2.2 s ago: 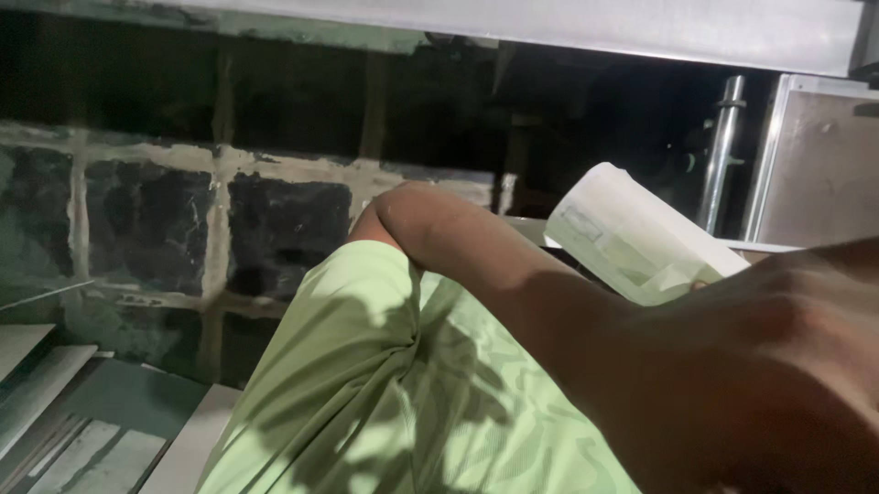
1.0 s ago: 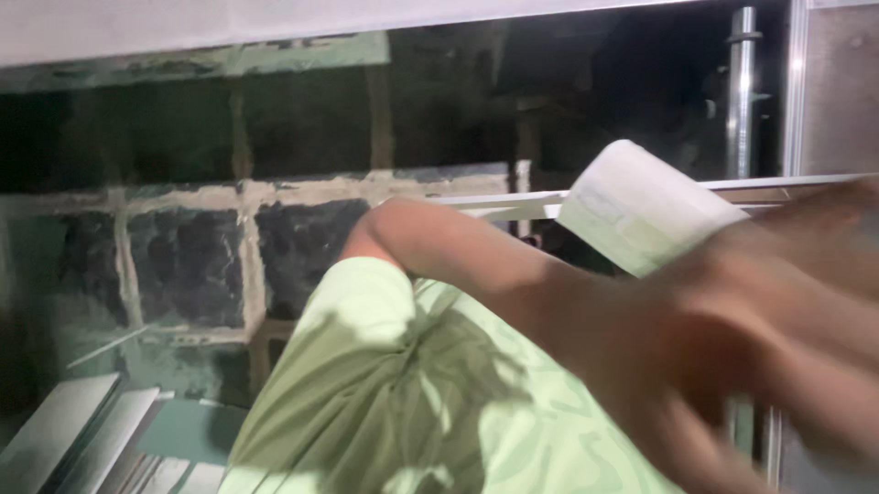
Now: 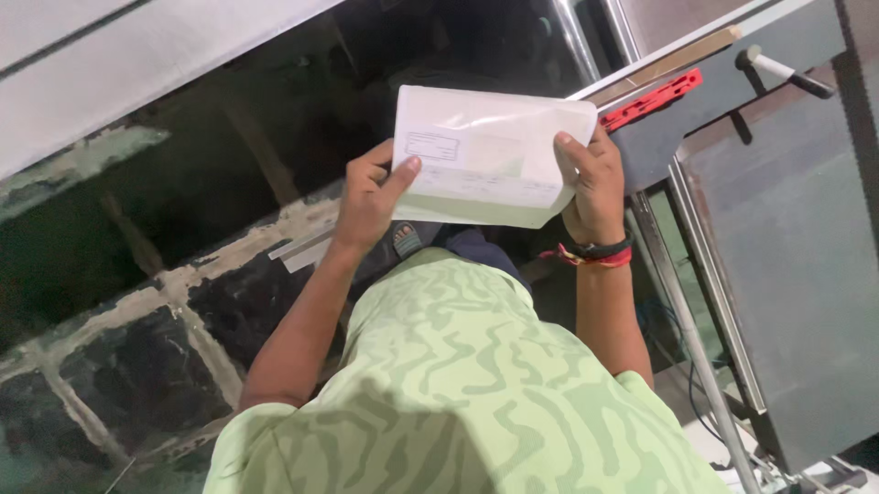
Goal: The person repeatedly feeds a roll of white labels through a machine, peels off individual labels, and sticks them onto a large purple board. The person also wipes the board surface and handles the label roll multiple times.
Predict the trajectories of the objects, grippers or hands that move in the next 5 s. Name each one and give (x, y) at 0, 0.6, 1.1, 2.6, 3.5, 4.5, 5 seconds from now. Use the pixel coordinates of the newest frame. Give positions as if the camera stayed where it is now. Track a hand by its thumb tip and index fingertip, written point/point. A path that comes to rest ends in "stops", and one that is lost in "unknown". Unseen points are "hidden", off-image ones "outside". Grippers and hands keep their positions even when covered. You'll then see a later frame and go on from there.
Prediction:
white label sheets: (488, 155) (491, 164) (489, 166) (448, 139) (513, 102) (511, 104) (500, 120)
small white label: (433, 145) (437, 160) (434, 163) hidden hidden hidden hidden
aluminium saw fence with red block and lever: (625, 89) (625, 89) (625, 89) (579, 110) (595, 106) (575, 153) (571, 165)
left hand: (417, 161)/(429, 150) (422, 182)/(433, 168) (419, 187)/(431, 170) (442, 159)/(447, 162) (530, 149)/(511, 141) (544, 169)/(518, 138) (529, 186)/(508, 150)
right hand: (562, 137)/(560, 111) (566, 146)/(564, 120) (560, 149)/(557, 125) (617, 195)/(613, 196) (625, 225)/(629, 202) (760, 154)/(770, 152) (755, 197)/(773, 211)

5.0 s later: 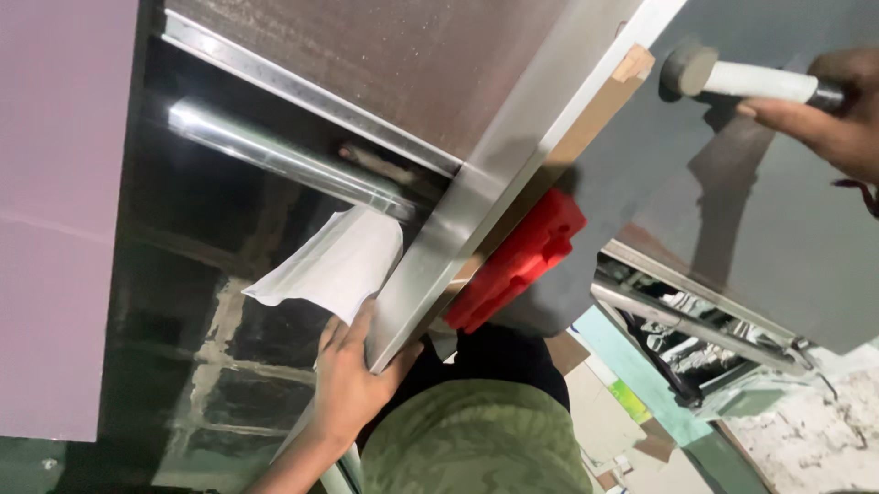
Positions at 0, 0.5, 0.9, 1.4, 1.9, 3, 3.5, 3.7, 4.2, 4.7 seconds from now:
white label sheets: (336, 263) (359, 270) (393, 270) (401, 263) (405, 265) (398, 268) (396, 266) (394, 266) (403, 258) (373, 231)
aluminium saw fence with red block and lever: (460, 240) (489, 247) (508, 248) (508, 256) (511, 239) (510, 256) (511, 252) (512, 246) (507, 246) (504, 247)
left hand: (416, 349)/(369, 302) (442, 350)/(392, 304) (473, 331)/(427, 293) (479, 321)/(440, 289) (474, 317)/(436, 287) (461, 338)/(415, 293) (460, 340)/(417, 291) (464, 343)/(420, 294) (417, 313)/(406, 280) (361, 259)/(364, 243)
right hand: (760, 114)/(794, 120) (775, 119)/(780, 114) (613, 169)/(656, 132) (506, 128)/(507, 132) (823, 79)/(829, 76) (800, 128)/(811, 118) (799, 131)/(812, 124) (800, 114)/(802, 111) (827, 115)/(811, 114) (661, 315)/(634, 309)

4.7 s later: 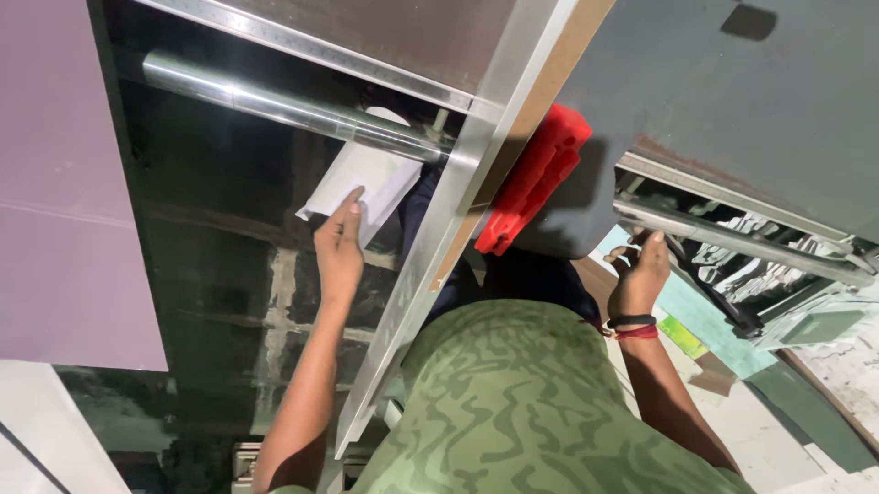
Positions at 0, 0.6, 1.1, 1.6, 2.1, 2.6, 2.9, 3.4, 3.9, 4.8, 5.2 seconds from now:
white label sheets: (364, 178) (383, 183) (396, 181) (365, 162) (376, 168) (393, 198) (397, 236) (394, 234) (349, 264) outside outside
left hand: (354, 204)/(359, 191) (364, 199)/(370, 186) (394, 196)/(399, 180) (383, 198)/(390, 183) (373, 185)/(386, 175) (401, 239)/(411, 237) (400, 253)/(412, 258) (399, 257)/(413, 259) (358, 296)/(351, 287) outside outside
right hand: (667, 233)/(641, 231) (636, 238)/(611, 245) (625, 237)/(601, 244) (564, 214)/(543, 226) (560, 164)/(537, 174) (557, 149)/(532, 158) (553, 145)/(528, 155) (549, 137)/(525, 146) (561, 155)/(548, 160) (481, 471)/(458, 488) outside

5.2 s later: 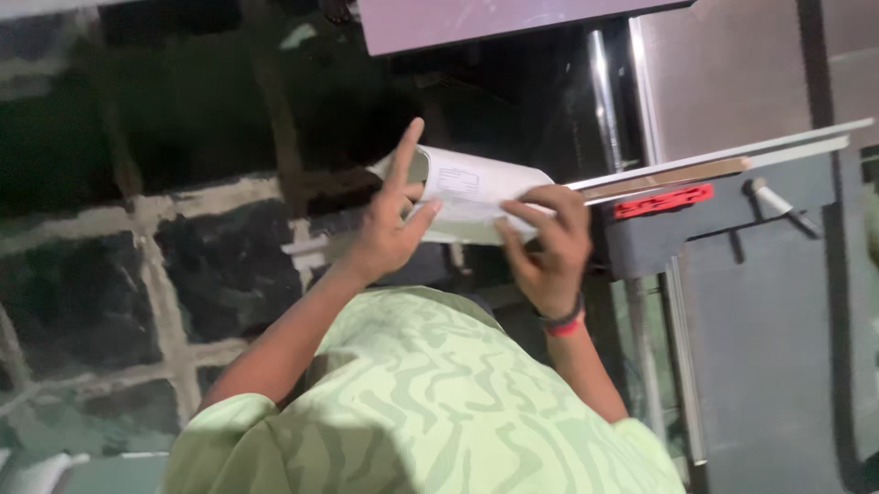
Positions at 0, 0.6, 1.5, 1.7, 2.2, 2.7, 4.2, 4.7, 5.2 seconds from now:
white label sheets: (474, 195) (313, 210) (258, 90) (251, 66) (274, 42) (377, 12) outside outside outside
small white label: (457, 180) (322, 191) (281, 96) (273, 77) (305, 53) (392, 30) outside (530, 116) (537, 115)
left hand: (436, 208)/(410, 124) (299, 211)/(297, 117) (247, 96)/outside (246, 83)/outside (281, 55)/outside (367, 26)/outside outside outside outside
right hand: (500, 222)/(512, 202) (302, 201)/(317, 175) (253, 84)/(269, 71) (249, 66)/(255, 48) (288, 42)/(298, 28) (397, 24)/(402, 15) outside (518, 102)/(532, 98) (485, 75)/(540, 87)

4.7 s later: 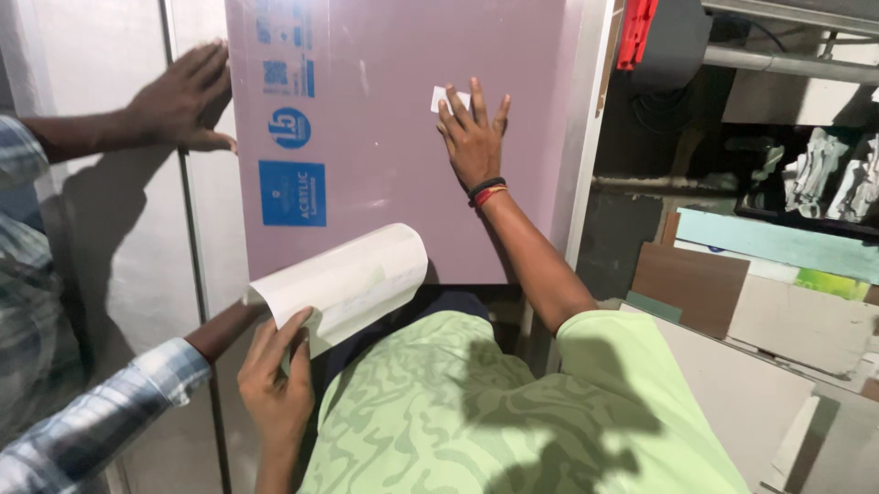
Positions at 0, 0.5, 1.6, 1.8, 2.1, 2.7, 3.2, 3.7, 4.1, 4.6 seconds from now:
white label sheets: (343, 284) (356, 309) (427, 174) (428, 158) (432, 106) outside outside outside outside (415, 251)
large purple laminate board: (405, 137) (405, 137) (393, 151) (395, 141) (404, 92) outside outside outside outside hidden
small white label: (448, 102) (454, 98) (453, 79) (453, 79) (453, 79) hidden hidden hidden hidden hidden
left hand: (303, 339)/(303, 308) (315, 347)/(318, 316) (433, 278)/(413, 230) (436, 267)/(418, 218) (444, 224)/(415, 186) (454, 42)/outside outside outside outside (380, 272)/(382, 230)
right hand: (440, 122)/(439, 102) (403, 156)/(434, 93) (444, 278)/(467, 229) (448, 271)/(470, 220) (454, 226)/(473, 174) (464, 51)/outside outside outside outside (543, 274)/(562, 246)

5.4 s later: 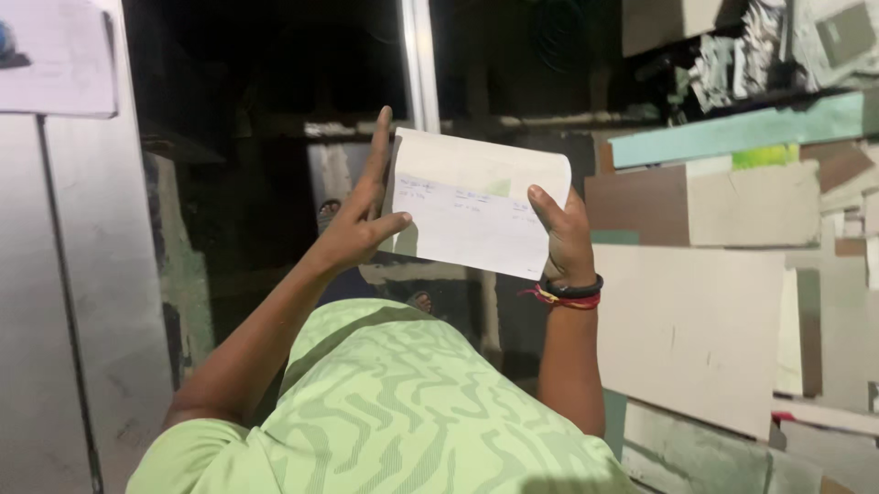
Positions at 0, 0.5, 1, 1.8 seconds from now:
white label sheets: (478, 202) (552, 248) (571, 173) outside
left hand: (406, 234)/(381, 111) (484, 283)/(482, 155) (445, 90)/(394, 49) (422, 90)/(371, 59)
right hand: (535, 190)/(529, 171) (604, 242)/(594, 222) (621, 178)/(606, 172) outside

